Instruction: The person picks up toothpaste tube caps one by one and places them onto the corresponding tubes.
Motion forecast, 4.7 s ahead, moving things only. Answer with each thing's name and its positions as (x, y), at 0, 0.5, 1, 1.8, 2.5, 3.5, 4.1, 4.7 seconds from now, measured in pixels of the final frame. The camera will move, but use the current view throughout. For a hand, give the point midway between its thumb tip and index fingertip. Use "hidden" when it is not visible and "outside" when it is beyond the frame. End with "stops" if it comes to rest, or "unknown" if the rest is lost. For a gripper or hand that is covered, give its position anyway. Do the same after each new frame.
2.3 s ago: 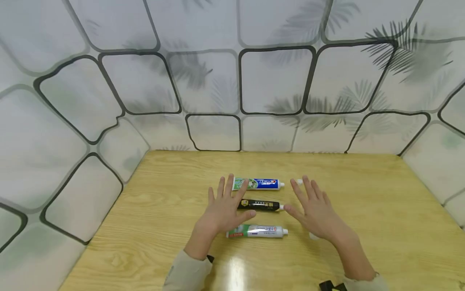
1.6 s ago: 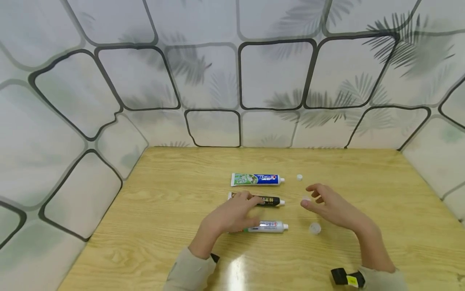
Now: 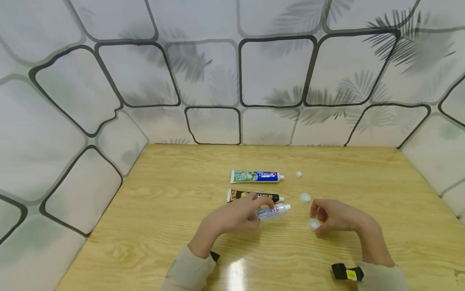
silver and green toothpaste tube: (262, 214) (264, 204) (263, 200) (259, 199) (256, 193) (261, 199) (262, 202) (265, 201)
wide white toothpaste cap: (314, 224) (314, 224) (311, 224) (301, 199) (296, 185) (297, 190) (294, 193) (292, 195)
left hand: (264, 214) (266, 206) (265, 202) (265, 199) (259, 187) (265, 201) (268, 205) (269, 205)
right hand: (314, 225) (311, 226) (309, 226) (296, 203) (293, 187) (297, 194) (291, 199) (288, 200)

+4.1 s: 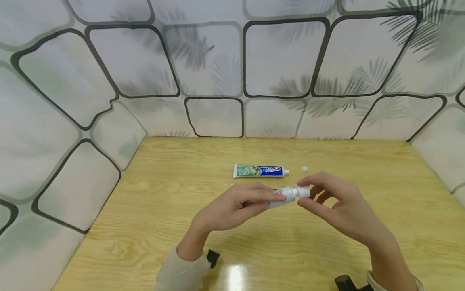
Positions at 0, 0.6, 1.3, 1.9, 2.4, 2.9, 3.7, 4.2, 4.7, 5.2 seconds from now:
silver and green toothpaste tube: (270, 202) (273, 201) (272, 191) (271, 189) (272, 190) (271, 191) (271, 189) (272, 190) (276, 195) (279, 197)
left hand: (276, 203) (277, 204) (277, 198) (274, 197) (277, 199) (277, 200) (275, 197) (277, 199) (282, 205) (285, 207)
right hand: (299, 197) (297, 198) (298, 193) (295, 191) (296, 192) (297, 190) (296, 183) (298, 179) (301, 176) (306, 171)

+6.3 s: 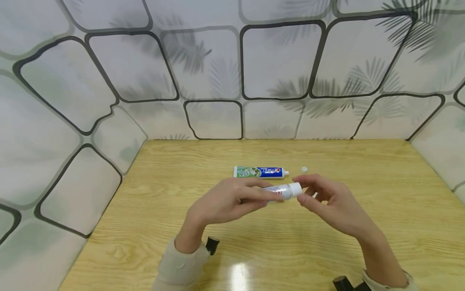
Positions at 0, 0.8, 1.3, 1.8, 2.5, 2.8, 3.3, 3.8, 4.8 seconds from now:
right hand: (296, 189) (300, 187) (297, 192) (295, 192) (293, 200) (295, 202) (295, 194) (294, 199) (294, 199)

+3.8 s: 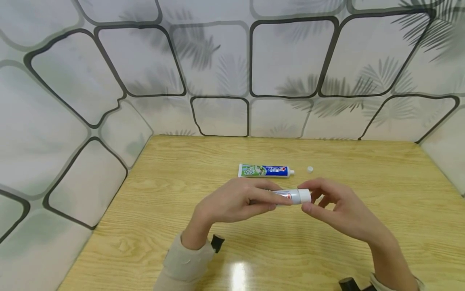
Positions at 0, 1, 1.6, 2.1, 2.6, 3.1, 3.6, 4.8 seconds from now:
silver and green toothpaste tube: (277, 195) (277, 196) (277, 196) (277, 197) (273, 194) (281, 182) (284, 183) (279, 201)
wide white toothpaste cap: (304, 196) (305, 196) (305, 196) (306, 197) (308, 189) (330, 178) (332, 179) (315, 203)
left hand: (281, 205) (282, 206) (282, 205) (283, 207) (277, 195) (255, 185) (258, 187) (261, 200)
right hand: (300, 199) (301, 199) (301, 197) (300, 198) (304, 188) (326, 176) (325, 178) (309, 206)

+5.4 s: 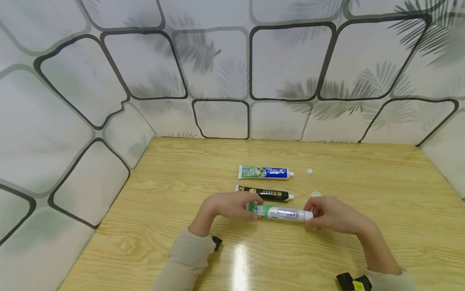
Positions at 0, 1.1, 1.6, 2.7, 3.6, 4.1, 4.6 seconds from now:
left hand: (261, 211) (260, 212) (260, 208) (264, 198) (258, 190) (260, 192) (261, 195)
right hand: (303, 220) (301, 220) (301, 213) (311, 193) (314, 194) stops

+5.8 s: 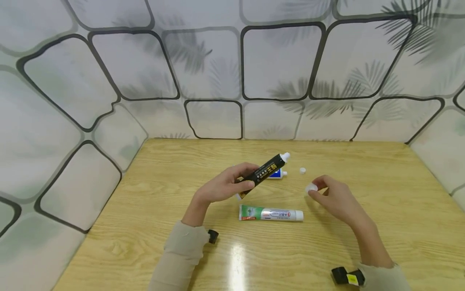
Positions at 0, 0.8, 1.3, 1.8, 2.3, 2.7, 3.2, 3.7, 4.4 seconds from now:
black toothpaste tube: (263, 174) (260, 180) (259, 190) (260, 189) (260, 190) (261, 191) (261, 193) stops
wide white toothpaste cap: (312, 189) (310, 189) (306, 187) (303, 182) (299, 187) (300, 188) (299, 189) (298, 191) (294, 193)
left hand: (258, 177) (259, 178) (261, 186) (262, 188) (262, 190) (262, 191) (264, 194) (265, 195) (267, 197)
right hand: (309, 189) (307, 189) (305, 186) (300, 184) (297, 189) (295, 190) (293, 191) (292, 193) (290, 196)

